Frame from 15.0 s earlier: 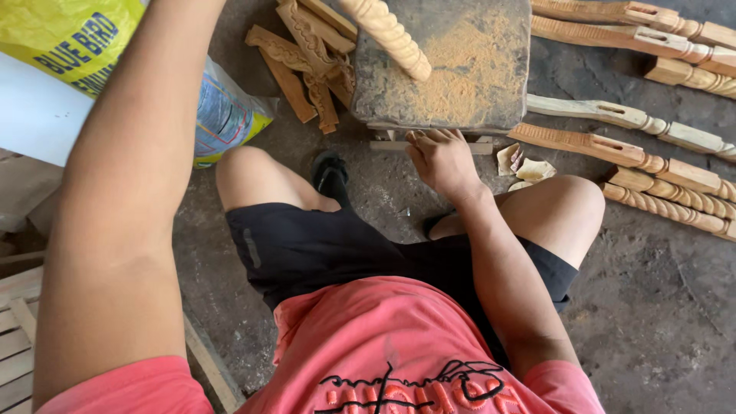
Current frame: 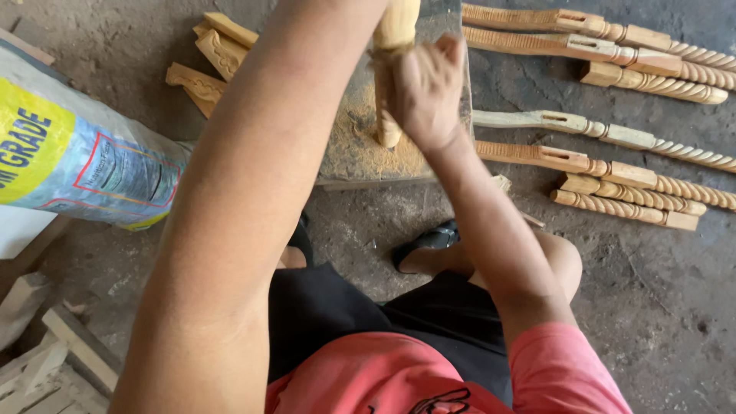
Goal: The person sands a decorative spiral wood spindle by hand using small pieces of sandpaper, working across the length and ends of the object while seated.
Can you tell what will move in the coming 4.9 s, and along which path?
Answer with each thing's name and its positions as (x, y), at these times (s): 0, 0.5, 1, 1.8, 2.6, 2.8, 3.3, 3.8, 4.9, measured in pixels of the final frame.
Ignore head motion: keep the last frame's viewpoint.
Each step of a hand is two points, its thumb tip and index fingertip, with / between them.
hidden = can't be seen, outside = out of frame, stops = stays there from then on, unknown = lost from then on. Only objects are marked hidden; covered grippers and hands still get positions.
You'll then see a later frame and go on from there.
spiral wooden spindle: hidden (319, 77) (362, 131) (359, 131) (353, 127) (357, 119) stops
small folded sandpaper piece: (391, 52) (427, 143) (403, 154) (356, 170) (380, 145) (386, 138) (362, 129) hidden (366, 127)
right hand: (380, 67)/(400, 80) (423, 148)/(438, 152) (399, 155)/(412, 158) (357, 184)/(354, 163) (374, 152)/(370, 139) (381, 142)/(379, 131) (354, 129)/(361, 106) (373, 128)/(374, 120) (361, 120)/(368, 101)

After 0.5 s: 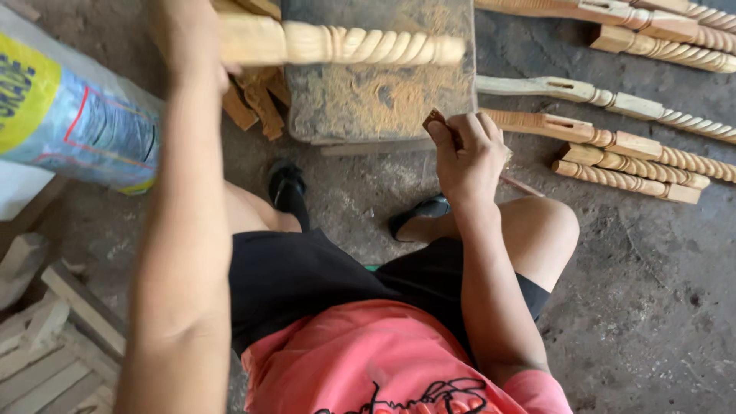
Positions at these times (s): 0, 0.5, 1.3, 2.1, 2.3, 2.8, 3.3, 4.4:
spiral wooden spindle: (322, 45) (367, 106) (364, 106) (358, 101) (362, 93) stops
small folded sandpaper piece: (437, 122) (410, 132) (359, 149) (386, 122) (392, 114) (367, 104) hidden (372, 101)
left hand: outside/(231, 26) (278, 138)/(270, 148) (355, 158)/(357, 145) (350, 145)/(329, 113) (353, 128)/(331, 99) (336, 128)/(327, 105) (336, 126)/(331, 107) (338, 135)/(332, 105)
right hand: (433, 126)/(448, 132) (406, 133)/(419, 136) (360, 163)/(358, 141) (379, 129)/(375, 115) (388, 119)/(385, 106) (359, 103)/(366, 79) (378, 103)/(380, 95) (366, 94)/(374, 73)

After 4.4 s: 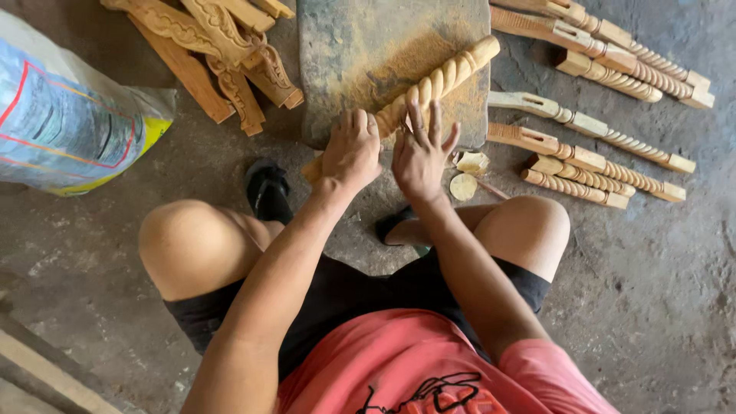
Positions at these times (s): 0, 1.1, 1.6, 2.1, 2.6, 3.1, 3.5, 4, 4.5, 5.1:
spiral wooden spindle: (399, 110) (405, 105) (405, 123) (398, 114) (396, 106) (403, 107) (396, 118) (402, 108) (396, 114) (420, 109)
small folded sandpaper piece: (409, 118) (469, 47) (490, 64) (458, 58) hidden hidden hidden hidden hidden (453, 113)
left hand: (366, 148)/(363, 116) (368, 136)/(368, 114) (351, 174)/(334, 137) (346, 172)/(330, 142) (348, 161)/(326, 137) (348, 162)/(326, 141) (352, 168)/(327, 142) (352, 162)/(333, 145) (355, 162)/(330, 141) (383, 145)/(360, 138)
right hand: (409, 111)/(413, 88) (460, 81)/(470, 58) (492, 72)/(485, 65) (460, 79)/(459, 69) (430, 105)/(417, 89) (410, 111)/(398, 107) (434, 90)/(427, 84) (442, 109)/(450, 89) (433, 123)/(434, 114) (470, 117)/(466, 128)

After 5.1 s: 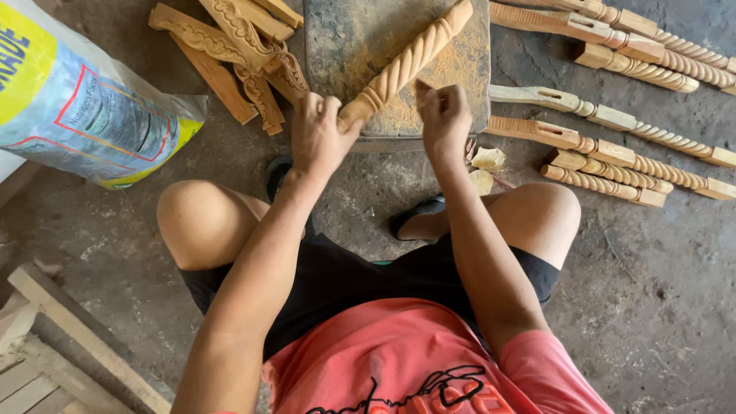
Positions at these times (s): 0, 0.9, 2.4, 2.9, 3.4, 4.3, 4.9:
spiral wooden spindle: (386, 84) (379, 98) (367, 90) (362, 79) (362, 81) (361, 69) (214, 72)
small folded sandpaper piece: (423, 90) (435, 117) hidden hidden hidden (395, 91) (388, 87)
left hand: (357, 122)/(333, 113) (393, 126)/(373, 89) (361, 105)/(354, 98) (350, 94)/(347, 95) (359, 104)/(347, 95) (358, 90)/(346, 84) (244, 69)/(211, 75)
right hand: (439, 93)/(437, 104) (436, 97)/(435, 107) (411, 63)/(413, 75) (399, 50)/(401, 63) (401, 75)/(404, 90) (393, 91)/(402, 98) (388, 87)/(398, 92)

